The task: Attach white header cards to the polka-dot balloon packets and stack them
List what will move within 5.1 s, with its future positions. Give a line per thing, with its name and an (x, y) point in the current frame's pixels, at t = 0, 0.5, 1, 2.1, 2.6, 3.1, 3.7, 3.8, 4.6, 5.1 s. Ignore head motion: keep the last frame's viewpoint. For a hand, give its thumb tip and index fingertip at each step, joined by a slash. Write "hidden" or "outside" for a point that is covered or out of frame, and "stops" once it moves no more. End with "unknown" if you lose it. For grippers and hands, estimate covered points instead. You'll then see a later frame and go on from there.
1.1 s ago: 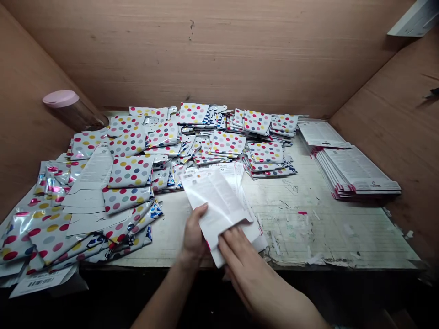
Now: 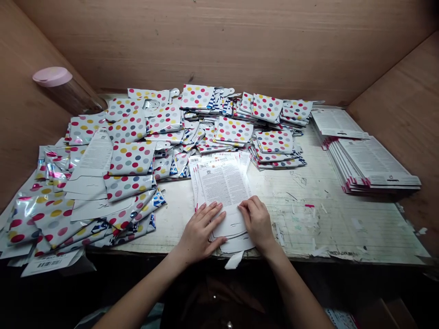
white printed card sleeve: (226, 197) (229, 201) (225, 201) (235, 213) (255, 208) (388, 164) (380, 160) stops
white printed card sleeve: hidden hidden hidden (215, 188) (215, 188) (218, 187) (206, 186) (202, 191) (170, 207) (178, 190)
polka-dot balloon packet: (275, 141) (275, 141) (275, 141) (275, 141) (275, 141) (275, 141) (275, 141) (275, 141) (273, 141) (254, 210)
left hand: (225, 238)/(228, 213) (223, 241)/(230, 222) (223, 256)/(227, 236) (223, 241)/(206, 214) (230, 233)/(235, 214) (210, 194)/(194, 185) (221, 220)/(199, 207) (218, 228)/(196, 214) (120, 219)/(181, 172) (147, 198)/(199, 169)
right hand: (242, 204)/(240, 208) (257, 259)/(252, 250) (240, 245)/(232, 234) (249, 257)/(237, 244) (281, 241)/(270, 234) (349, 128)/(346, 128) (246, 213)/(240, 210) (243, 216)/(236, 211) (275, 158)/(270, 153) (272, 212)/(256, 195)

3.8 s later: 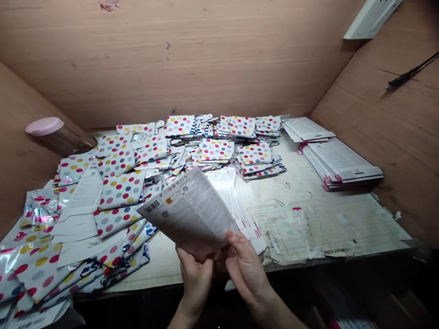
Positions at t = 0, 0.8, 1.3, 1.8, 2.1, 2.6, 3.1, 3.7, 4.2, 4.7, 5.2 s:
white printed card sleeve: (190, 213) (158, 234) (164, 216) (167, 218) (181, 221) (219, 242) (221, 217) (220, 217) (220, 217) (221, 219) (217, 211)
polka-dot balloon packet: (255, 153) (252, 154) (243, 223) (234, 246) (235, 240) hidden hidden hidden hidden hidden hidden
left hand: (212, 247)/(190, 237) (110, 254)/(169, 198) (136, 229)/(185, 192) (139, 229)/(173, 191) (159, 234)/(190, 194) (193, 236)/(231, 210) (213, 225)/(208, 206) (224, 266)/(226, 237) (223, 266)/(225, 238) (221, 269)/(229, 250) (214, 237)/(204, 230)
right hand: (231, 231)/(225, 227) (254, 171)/(250, 166) (255, 222)/(237, 209) (252, 262)/(237, 246) (236, 244)/(227, 229) (226, 260)/(220, 258) (243, 231)/(235, 228) (239, 231)/(238, 235) (241, 231)/(239, 233) (258, 301)/(251, 305) (237, 235)/(231, 232)

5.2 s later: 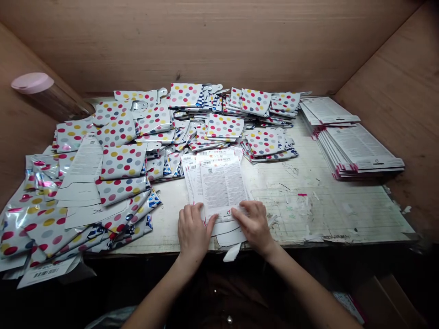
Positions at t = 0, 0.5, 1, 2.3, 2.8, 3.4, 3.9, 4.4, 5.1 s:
white printed card sleeve: (222, 189) (248, 193) (341, 105) (338, 108) stops
white printed card sleeve: (219, 167) (219, 167) (211, 183) (221, 249) (209, 228) (182, 214) (185, 190) (187, 189) (179, 193)
polka-dot balloon packet: (265, 141) (265, 141) (265, 141) (265, 141) (265, 141) (263, 138) (259, 232) (246, 216) (239, 212)
left hand: (217, 214)/(207, 207) (220, 206)/(218, 199) (209, 191)/(177, 181) unknown
right hand: (239, 214)/(234, 211) (279, 215)/(272, 197) (341, 112)/(346, 102) (246, 229)/(243, 231) (252, 241)/(222, 235) (274, 148)/(261, 137) (276, 228)/(257, 212) (262, 222)/(239, 204) (257, 217)/(239, 205)

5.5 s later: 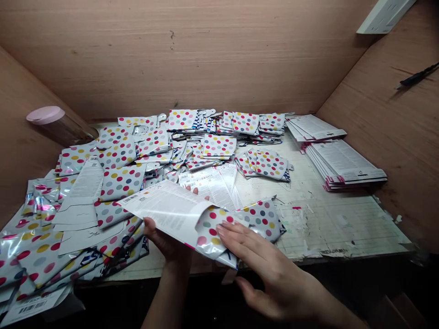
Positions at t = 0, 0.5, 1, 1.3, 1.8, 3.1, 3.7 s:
white printed card sleeve: (171, 213) (208, 209) (212, 211) (211, 212) (212, 213) (306, 165) (350, 157)
white printed card sleeve: (208, 183) (208, 183) (208, 183) (208, 183) (208, 183) (208, 183) (197, 210)
left hand: (152, 220)/(178, 190) (199, 208)/(194, 196) (217, 258)/(221, 230) (218, 258)/(220, 230) (215, 259)/(218, 241) (206, 211)/(185, 193) (187, 206)/(177, 207)
right hand: (235, 260)/(219, 237) (233, 262)/(216, 247) (233, 222)/(229, 224) (230, 222)/(230, 227) (229, 293)/(229, 287) (333, 184)/(328, 174) (294, 199)/(290, 191)

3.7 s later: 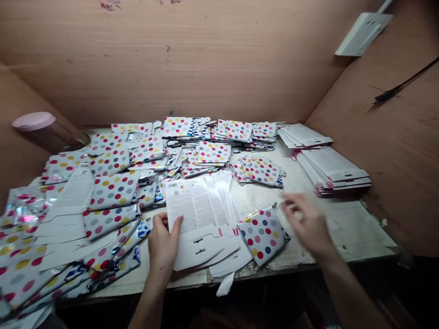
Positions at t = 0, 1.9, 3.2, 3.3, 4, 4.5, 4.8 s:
white printed card sleeve: (192, 219) (172, 252) (230, 252) (209, 237) (215, 219) stops
polka-dot balloon packet: (263, 235) (267, 251) hidden hidden hidden hidden hidden
left hand: (182, 215)/(171, 216) (129, 263)/(182, 207) (206, 255)/(236, 229) (199, 237)/(219, 222) (217, 267)/(218, 236) stops
right hand: (286, 205)/(283, 197) (274, 275)/(252, 238) unknown

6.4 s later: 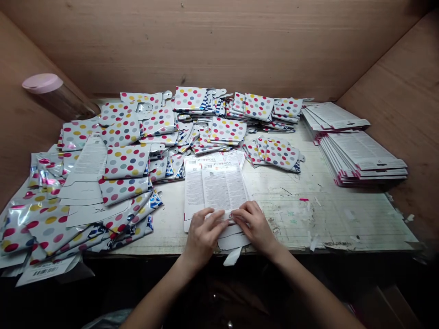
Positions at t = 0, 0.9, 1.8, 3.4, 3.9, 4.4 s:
white printed card sleeve: (224, 192) (243, 184) (341, 110) (346, 110) stops
white printed card sleeve: (194, 190) (194, 190) (196, 192) hidden (171, 217) (176, 206)
polka-dot balloon packet: (280, 154) (280, 154) (280, 154) (280, 154) (274, 153) (260, 225)
left hand: (219, 223)/(228, 218) (225, 219)/(234, 205) (185, 201)/(176, 197) unknown
right hand: (237, 216)/(232, 215) (270, 208)/(257, 199) (306, 124)/(304, 117) unknown

